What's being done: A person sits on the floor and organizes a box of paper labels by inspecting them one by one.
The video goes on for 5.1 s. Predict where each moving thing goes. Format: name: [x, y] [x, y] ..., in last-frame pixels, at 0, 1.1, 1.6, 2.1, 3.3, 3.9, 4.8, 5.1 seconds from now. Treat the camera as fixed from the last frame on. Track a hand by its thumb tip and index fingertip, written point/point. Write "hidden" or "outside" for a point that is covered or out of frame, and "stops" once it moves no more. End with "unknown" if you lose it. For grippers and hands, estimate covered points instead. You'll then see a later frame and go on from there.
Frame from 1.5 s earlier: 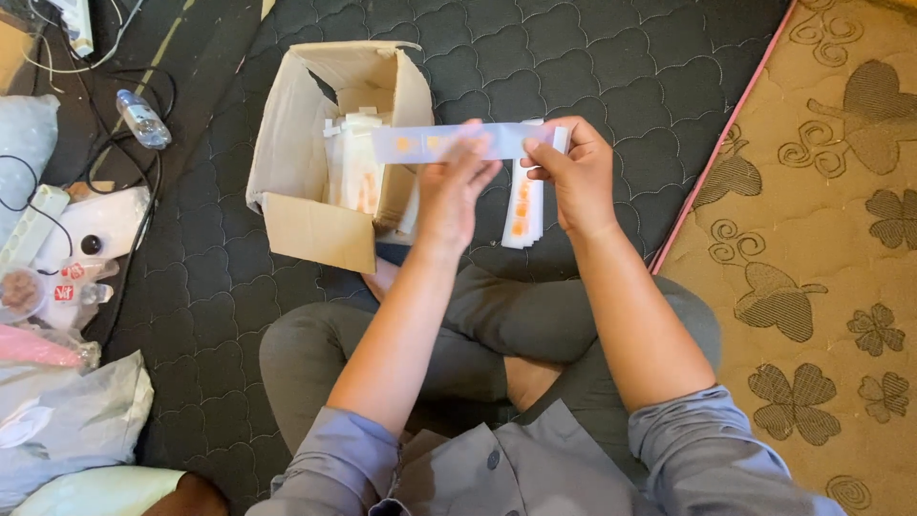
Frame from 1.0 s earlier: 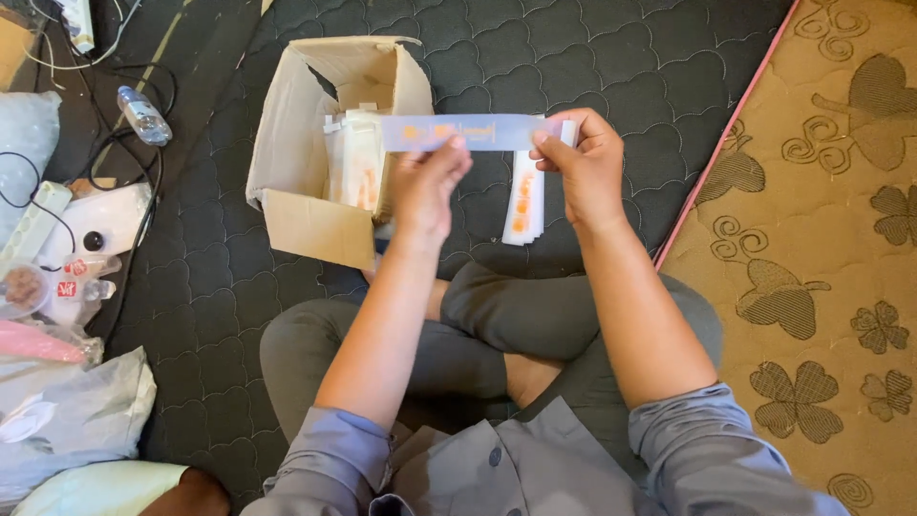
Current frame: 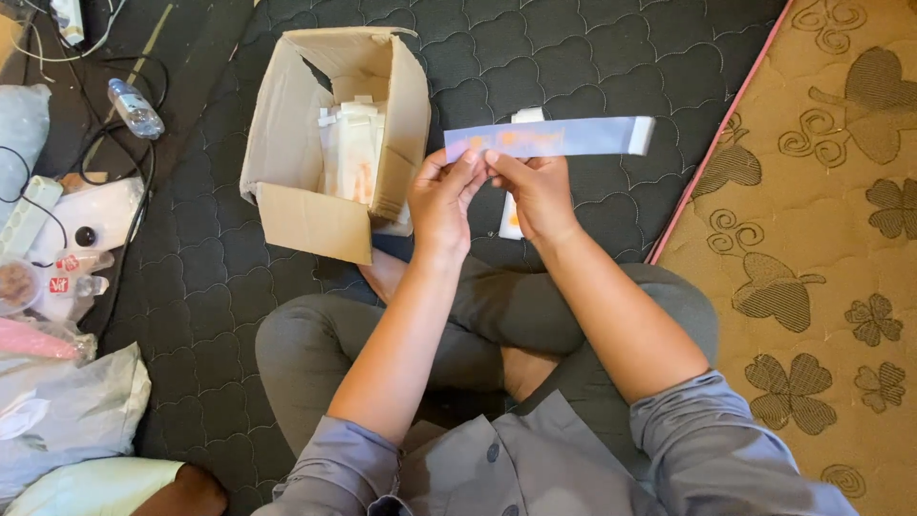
translucent label strip with orange print: [549, 138] [467, 133] [457, 140] [446, 146] [449, 139] [468, 142] [495, 154] [450, 136]
left hand: [472, 153]/[464, 150] [384, 151]/[382, 144] [376, 150]/[371, 142] [367, 148]/[353, 130] [378, 151]/[370, 145] [397, 159]/[389, 151] [422, 169]/[415, 162] [376, 150]/[369, 144]
right hand: [489, 157]/[495, 151] [534, 130]/[537, 122] [531, 139]/[524, 125] [520, 142]/[526, 123] [523, 137]/[527, 117] [511, 153]/[507, 119] [484, 168]/[493, 160] [505, 145]/[517, 136]

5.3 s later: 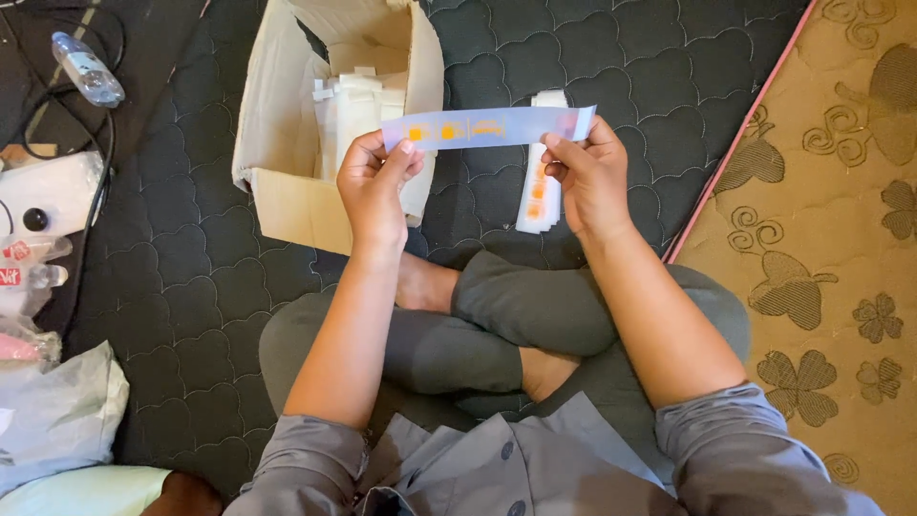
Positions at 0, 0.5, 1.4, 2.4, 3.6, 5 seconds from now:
translucent label strip with orange print: [489, 128] [490, 125] [544, 126] [542, 144] [563, 150] [559, 170]
left hand: [408, 144]/[397, 134] [403, 141]/[396, 130] [478, 183]/[463, 156] [552, 224]/[538, 206] [544, 239]/[535, 228] [538, 250]/[533, 239]
right hand: [548, 138]/[560, 129] [554, 137]/[566, 126] [605, 102]/[628, 77] [549, 133]/[567, 94] [579, 131]/[597, 95] [577, 141]/[586, 132]

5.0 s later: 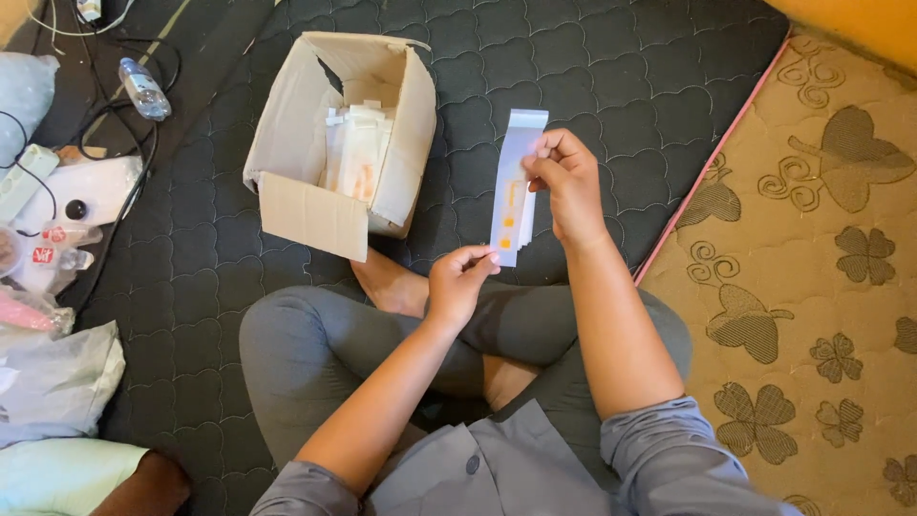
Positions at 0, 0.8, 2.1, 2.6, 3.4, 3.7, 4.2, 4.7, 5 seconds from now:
translucent label strip with orange print: hidden hidden hidden hidden hidden hidden [342, 148] [311, 103] [396, 157]
left hand: [497, 257]/[494, 248] [495, 248]/[492, 236] [320, 142]/[321, 138] [345, 150]/[337, 150] [343, 162]/[344, 167] [341, 162]/[340, 162] [343, 161]/[347, 158] [308, 106]/[323, 105] [377, 171]/[381, 164]
right hand: [527, 160]/[534, 153] [533, 169]/[537, 161] [338, 145]/[335, 136] [325, 93]/[315, 96] [361, 156]/[382, 150] [353, 156]/[377, 146] [343, 137]/[352, 129] [302, 86]/[311, 89] [404, 157]/[411, 139]

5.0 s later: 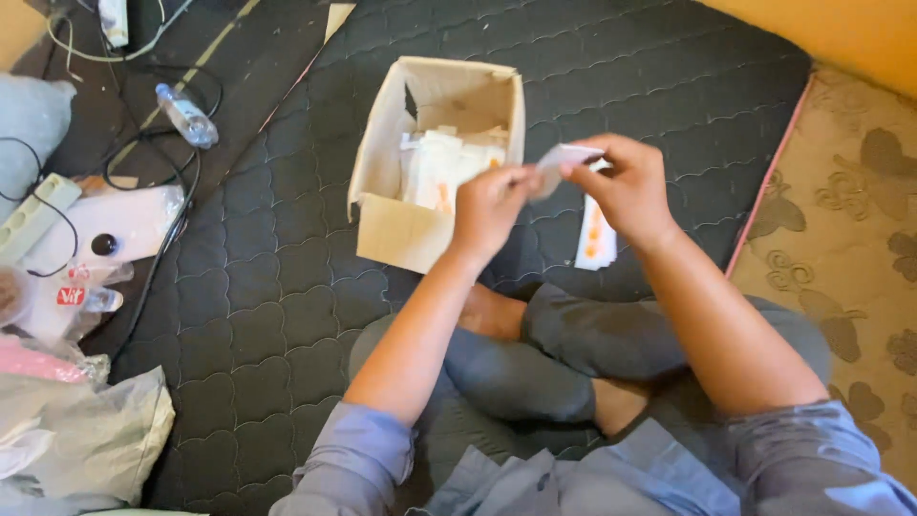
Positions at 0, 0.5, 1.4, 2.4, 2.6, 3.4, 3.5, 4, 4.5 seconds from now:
translucent label strip with orange print: [555, 168] [595, 221] [603, 211] [596, 206] [600, 201] [650, 175] [651, 174] [650, 164] [617, 163]
left hand: [534, 182]/[535, 175] [591, 228]/[584, 217] [610, 190]/[595, 192] [592, 181]/[586, 183] [589, 187]/[584, 188] [624, 235]/[616, 233] [621, 236]/[616, 234] [612, 229]/[612, 224] [602, 216]/[603, 216]
right hand: [562, 168]/[573, 149] [609, 195]/[608, 183] [619, 181]/[617, 177] [605, 191]/[604, 190] [612, 185]/[609, 184] [676, 153]/[674, 152] [678, 152]/[676, 152] [661, 162]/[663, 153] [611, 218]/[607, 176]

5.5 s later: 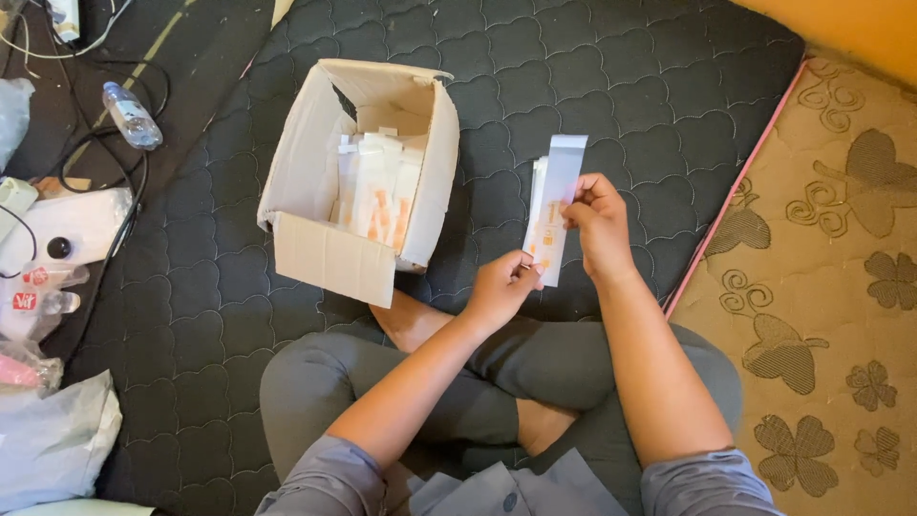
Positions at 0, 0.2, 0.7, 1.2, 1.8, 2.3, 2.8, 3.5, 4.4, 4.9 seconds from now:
translucent label strip with orange print: [557, 209] [559, 223] [561, 222] [558, 225] [555, 226] [571, 202] [536, 184] [482, 206] [518, 183] [558, 218]
left hand: [538, 269]/[538, 268] [540, 274]/[539, 275] [543, 288]/[537, 285] [541, 291]/[536, 288] [539, 292]/[534, 288] [520, 267]/[519, 265] [468, 202]/[466, 198] [509, 218]/[498, 209] [451, 195]/[445, 188] [483, 214]/[474, 207]
right hand: [564, 209]/[568, 193] [572, 200]/[579, 193] [581, 188]/[586, 187] [579, 188]/[584, 186] [577, 188]/[582, 185] [607, 180]/[611, 177] [590, 189]/[596, 185] [534, 215]/[544, 206] [568, 198]/[577, 193] [507, 228]/[509, 222]

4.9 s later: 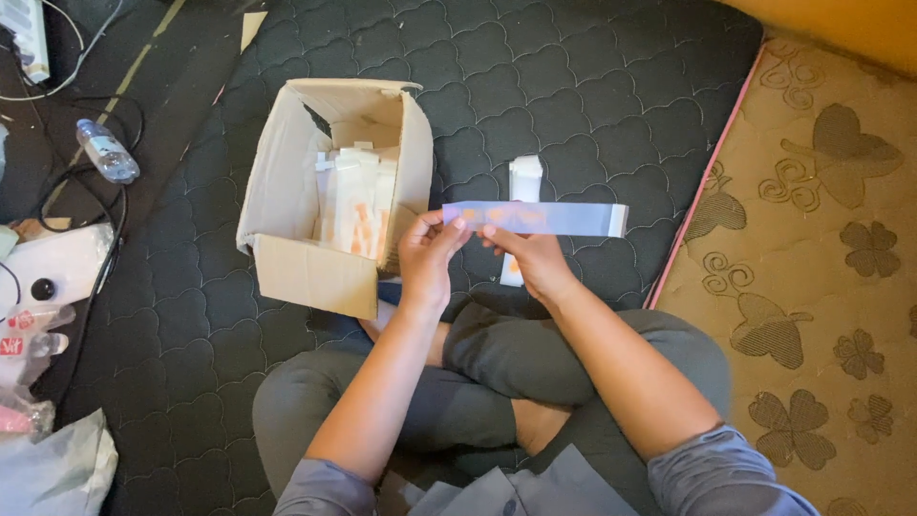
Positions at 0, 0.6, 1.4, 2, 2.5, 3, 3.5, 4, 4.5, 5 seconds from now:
translucent label strip with orange print: [534, 218] [492, 198] [479, 189] [483, 187] [485, 199] [510, 197] [535, 221] [488, 192] [461, 211] [469, 203]
left hand: [460, 220]/[451, 214] [423, 203]/[415, 196] [397, 196]/[397, 192] [394, 195]/[401, 189] [407, 203]/[398, 194] [434, 212]/[425, 206] [470, 233]/[468, 225] [405, 204]/[389, 196] [489, 230]/[467, 211] [420, 208]/[410, 200]
right hand: [486, 232]/[488, 226] [512, 209]/[512, 211] [538, 191]/[545, 187] [556, 187]/[549, 171] [544, 190]/[554, 173] [518, 222]/[515, 194] [492, 227]/[500, 212] [535, 195]/[545, 187] [510, 215]/[518, 210] [519, 209]/[529, 200]

